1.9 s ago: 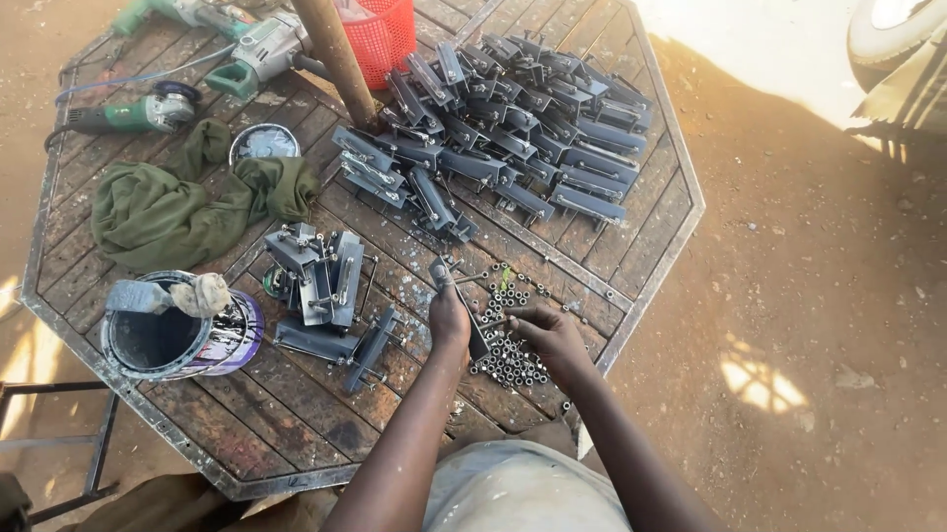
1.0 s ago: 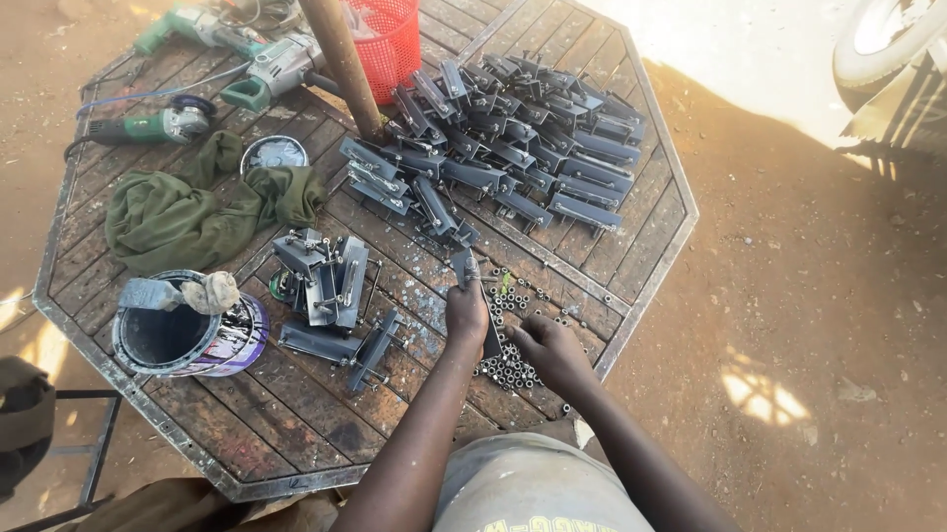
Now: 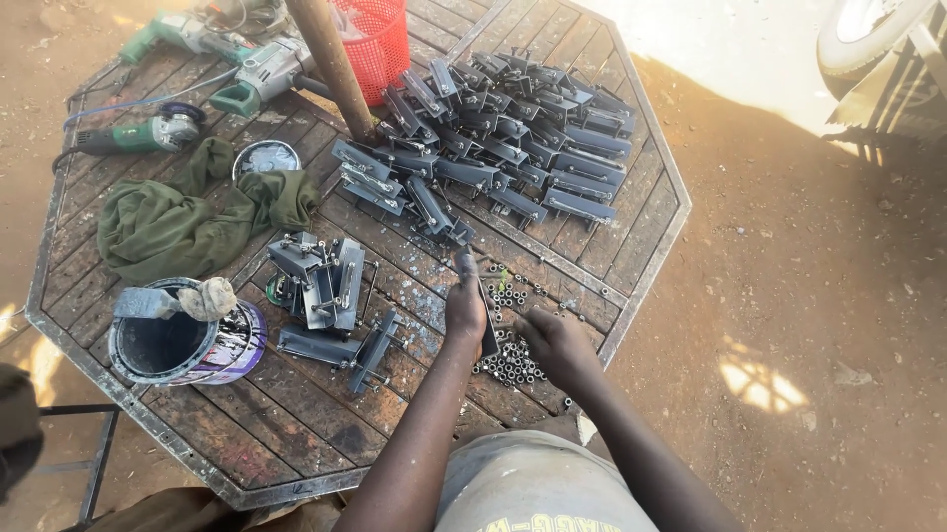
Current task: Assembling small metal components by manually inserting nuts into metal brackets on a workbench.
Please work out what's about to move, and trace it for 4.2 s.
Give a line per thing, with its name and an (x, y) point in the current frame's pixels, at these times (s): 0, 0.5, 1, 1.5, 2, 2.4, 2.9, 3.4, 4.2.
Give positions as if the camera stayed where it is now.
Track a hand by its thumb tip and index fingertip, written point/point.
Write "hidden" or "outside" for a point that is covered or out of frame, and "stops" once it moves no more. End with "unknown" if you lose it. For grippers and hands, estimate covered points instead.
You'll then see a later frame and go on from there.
left hand: (466, 261)/(488, 292) (484, 268)/(501, 300) (467, 264)/(482, 289) (467, 270)/(483, 292) (480, 266)/(495, 288) (453, 255)/(487, 281) (440, 262)/(494, 283) (447, 258)/(496, 283) (455, 257)/(502, 286)
right hand: (516, 329)/(521, 338) (523, 323)/(529, 334) (509, 346)/(519, 347) (499, 336)/(505, 342) (518, 326)/(519, 346) (549, 342)/(551, 312) (543, 302)/(533, 298) (531, 316)/(529, 300) (533, 318)/(531, 317)

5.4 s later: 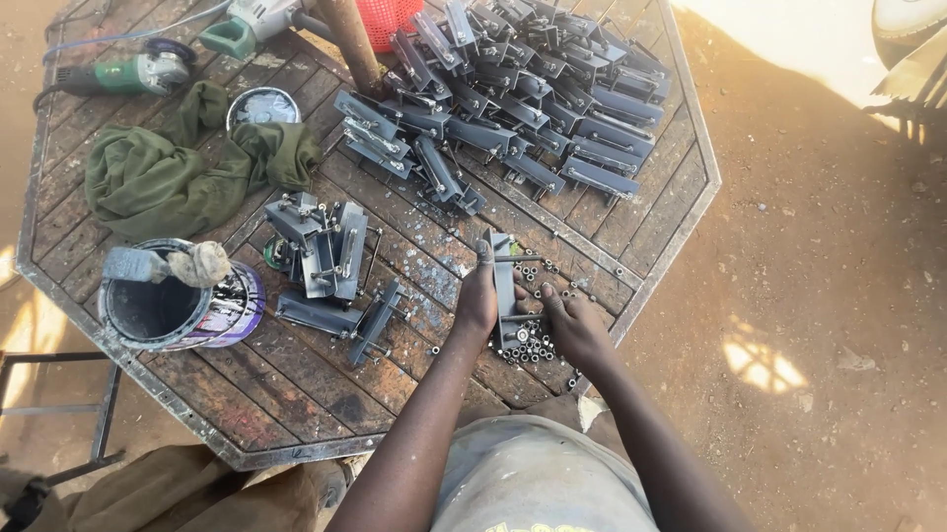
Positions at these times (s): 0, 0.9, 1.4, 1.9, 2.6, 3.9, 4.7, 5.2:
gray metal angle bracket with bolts: (503, 290) (486, 279) (485, 283) (485, 285) (503, 290) (518, 312) (518, 308) (510, 302)
small steel hex nut: hidden hidden hidden hidden hidden (571, 283) (558, 280) (552, 274)
left hand: (478, 240)/(518, 277) (466, 237)/(500, 266) (470, 247)/(498, 269) (472, 247)/(499, 268) (486, 246)/(519, 279) (526, 261)/(541, 299) (514, 256)/(536, 299) (505, 254)/(525, 290)
right hand: (546, 284)/(542, 328) (558, 327)/(570, 316) (565, 325)/(568, 317) (565, 334)/(568, 329) (558, 276)/(554, 275) (576, 262)/(560, 285) (558, 274)/(556, 285) (584, 289)/(588, 270)

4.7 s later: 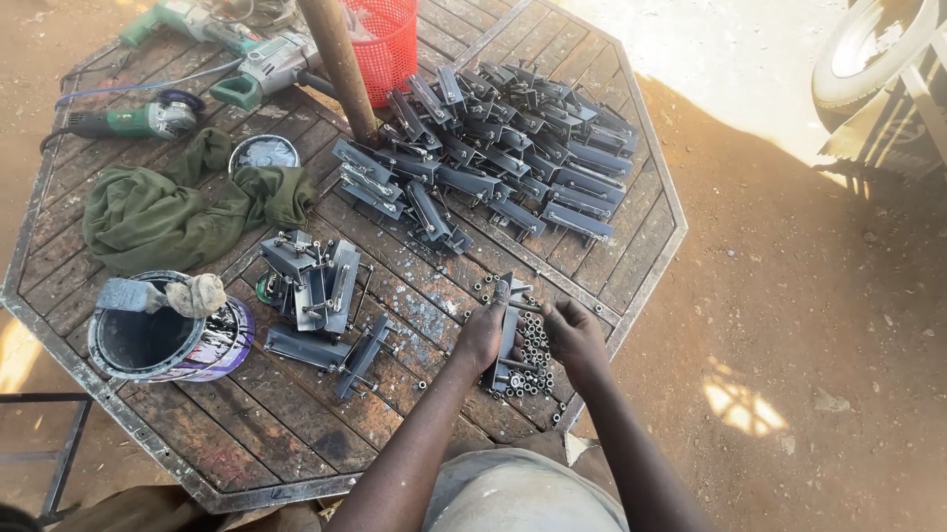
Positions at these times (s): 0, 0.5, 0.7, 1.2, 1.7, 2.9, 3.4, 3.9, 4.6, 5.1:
gray metal angle bracket with bolts: (506, 335) (498, 331) (499, 332) (507, 337) (510, 336) (505, 332) (505, 335) (513, 306) stops
left hand: (502, 286)/(523, 328) (494, 285)/(513, 320) (502, 293)/(517, 326) (510, 299)/(523, 332) (521, 297)/(527, 333) (513, 294)/(523, 326) (517, 304)/(522, 333) (530, 294)/(519, 324) stops
right hand: (543, 303)/(541, 314) (567, 319)/(571, 302) (579, 303)/(574, 295) (540, 298)/(545, 287) (534, 301)/(540, 289) (536, 297)/(530, 279) (528, 295)/(537, 295) (545, 279)/(533, 322) (540, 290)/(537, 321) (525, 291)/(531, 320)

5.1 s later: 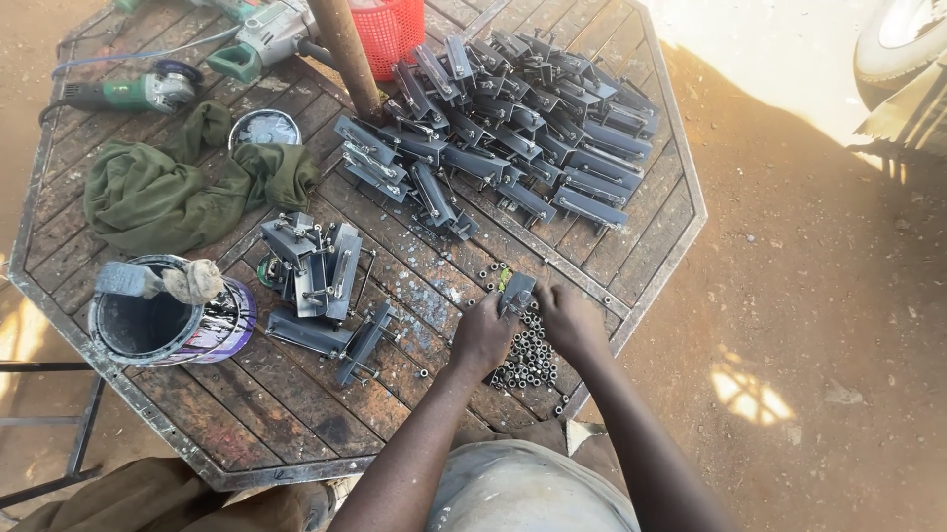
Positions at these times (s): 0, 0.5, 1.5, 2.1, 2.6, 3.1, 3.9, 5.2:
gray metal angle bracket with bolts: (513, 301) (459, 291) (367, 310) stops
gray metal angle bracket with bolts: (527, 199) (527, 199) (537, 170) (509, 189) (535, 208) (526, 222) (480, 259) (473, 301)
left hand: (530, 298)/(517, 321) (463, 304)/(442, 292) (522, 230)/(511, 234) (492, 212)/(490, 218) (491, 204)/(521, 218) (503, 204)/(522, 219) (467, 256)/(473, 270) (445, 288)/(478, 294)
right hand: (528, 286)/(533, 316) (541, 308)/(543, 324) (551, 205)/(555, 192) (501, 214)/(512, 218) (518, 211)/(519, 231) (517, 227)/(512, 228) (573, 324)/(565, 301) (531, 310)/(523, 300)

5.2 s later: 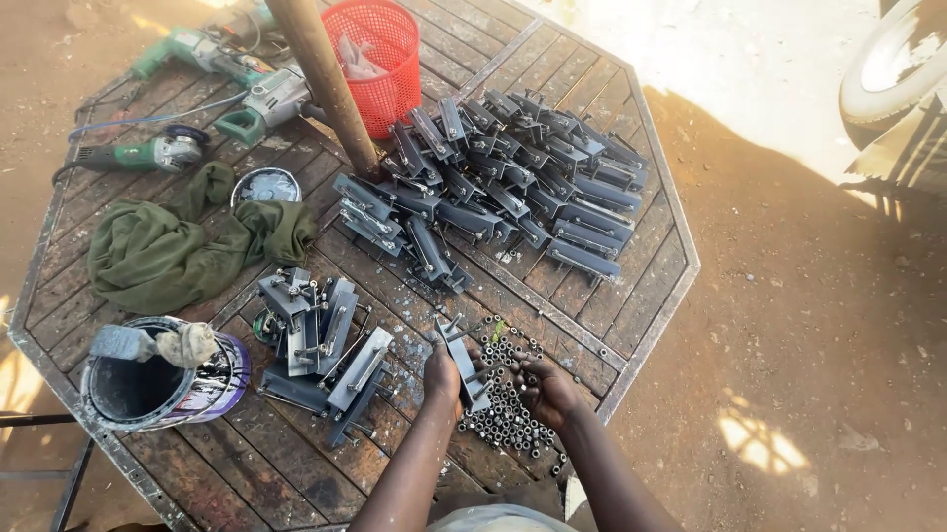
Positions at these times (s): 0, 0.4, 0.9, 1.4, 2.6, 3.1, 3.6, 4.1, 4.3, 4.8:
gray metal angle bracket with bolts: (463, 365) (462, 377) (459, 384) (456, 382) (463, 383) stops
right hand: (524, 368)/(517, 358) (529, 364)/(517, 362) (507, 390)/(504, 376) (500, 404)/(501, 390) (510, 391)/(506, 406) (504, 403)/(502, 393) (504, 403)/(501, 390) (502, 397)/(503, 401) (511, 384)/(507, 410) (500, 395)/(502, 387)

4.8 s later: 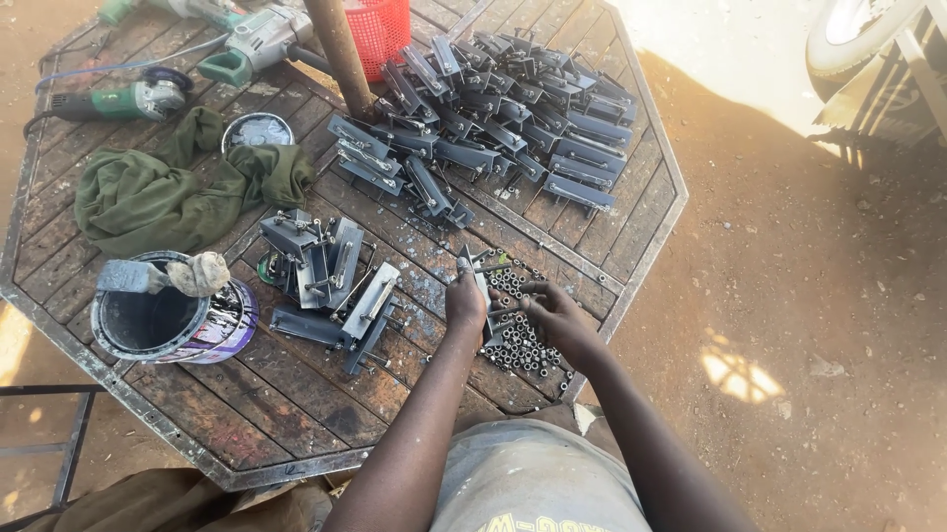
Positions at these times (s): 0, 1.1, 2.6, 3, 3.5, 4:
left hand: (465, 273)/(486, 281) (449, 269)/(476, 273) (465, 261)/(484, 272) (464, 265)/(486, 279) (460, 268)/(479, 277) (455, 267)/(466, 276)
right hand: (518, 300)/(518, 297) (541, 309)/(530, 296) (516, 286)/(517, 319) (518, 305)/(511, 297) (519, 322)/(522, 313) (507, 305)/(516, 311)

